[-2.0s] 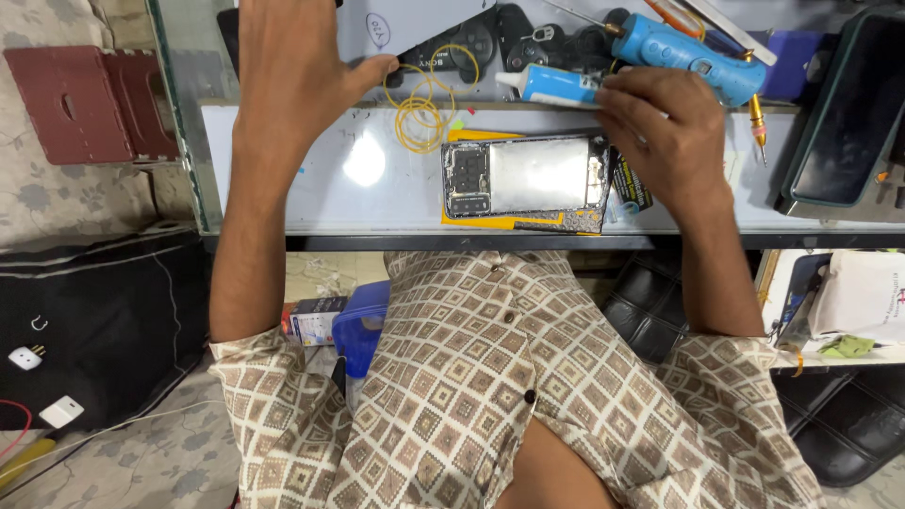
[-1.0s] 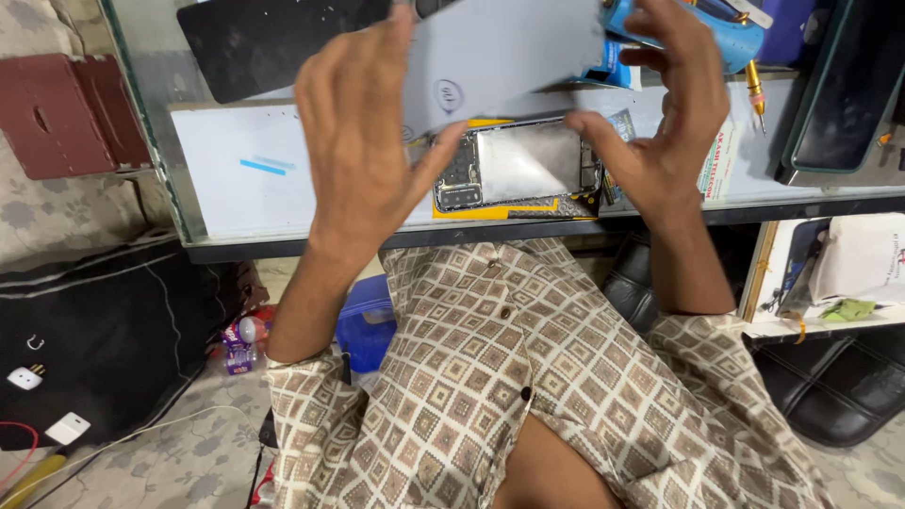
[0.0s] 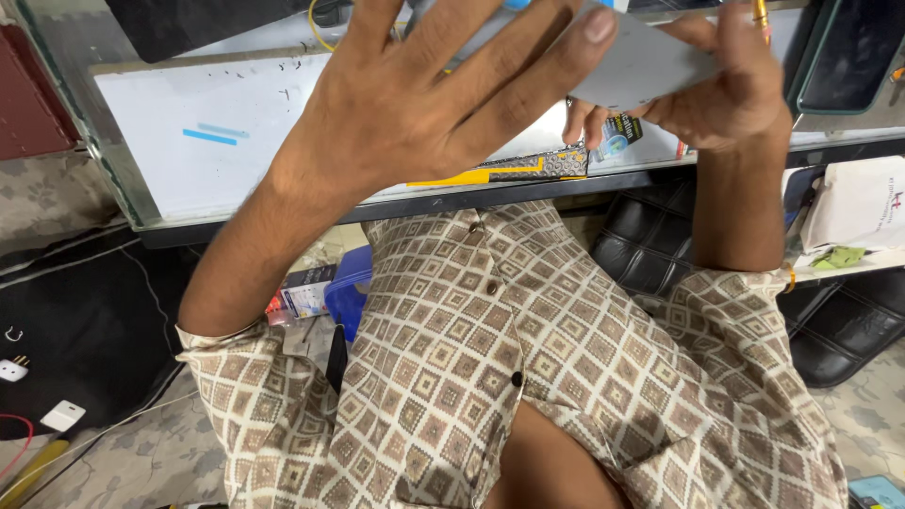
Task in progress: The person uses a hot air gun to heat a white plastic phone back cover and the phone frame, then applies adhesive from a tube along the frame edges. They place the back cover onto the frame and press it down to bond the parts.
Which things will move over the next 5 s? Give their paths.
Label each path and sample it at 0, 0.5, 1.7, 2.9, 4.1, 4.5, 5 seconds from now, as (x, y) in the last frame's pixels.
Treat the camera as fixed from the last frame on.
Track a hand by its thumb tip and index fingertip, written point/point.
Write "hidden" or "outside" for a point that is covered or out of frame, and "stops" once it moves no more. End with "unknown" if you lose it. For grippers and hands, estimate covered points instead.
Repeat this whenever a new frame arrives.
pale blue-white phone back cover: (619, 64) (568, 97) (491, 120) (462, 89) (522, 123) (502, 127) (502, 137)
left hand: (502, 94)/(552, 48) (416, 97)/(440, 51) (362, 51)/(363, 29) (551, 186)/(563, 184) (400, 125)/(361, 74) (481, 210)/outside (488, 221)/(371, 8)
right hand: (747, 25)/(587, 76) (693, 127)/(586, 137) (530, 168)/(584, 54) (540, 128)/(544, 120) (620, 156)/(615, 146) (595, 165)/(599, 152) (593, 165)/(595, 159)

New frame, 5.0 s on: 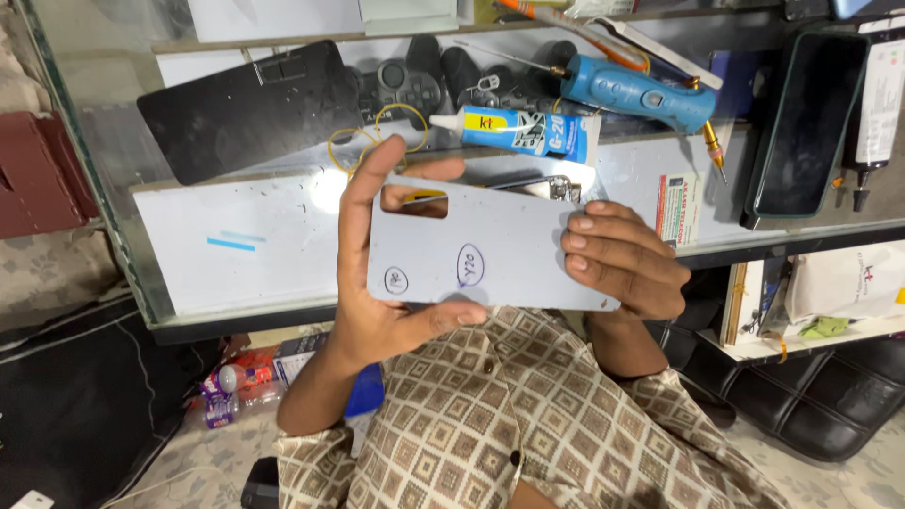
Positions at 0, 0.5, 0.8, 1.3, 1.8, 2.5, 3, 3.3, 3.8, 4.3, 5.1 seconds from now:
pale blue-white phone back cover: (492, 246) (471, 242) (474, 255) (492, 205) (520, 226) (526, 269) (511, 240) (510, 227) (507, 221) (501, 220) (492, 221)
left hand: (482, 319)/(388, 158) (474, 311)/(361, 151) (486, 327)/(430, 185) (452, 248)/(416, 168) (447, 246)/(441, 214) (443, 266)/(441, 229) (478, 307)/(443, 193) (473, 285)/(443, 191) (466, 275)/(433, 186) stops
right hand: (571, 265)/(572, 259) (558, 391)/(538, 255) (516, 307)/(529, 236) (512, 259)/(552, 168) (714, 233)/(588, 216) (623, 292)/(538, 252) (561, 276)/(546, 214) (554, 260)/(542, 200) (551, 254)/(536, 198) (547, 254)/(531, 193) (545, 260)/(529, 197)

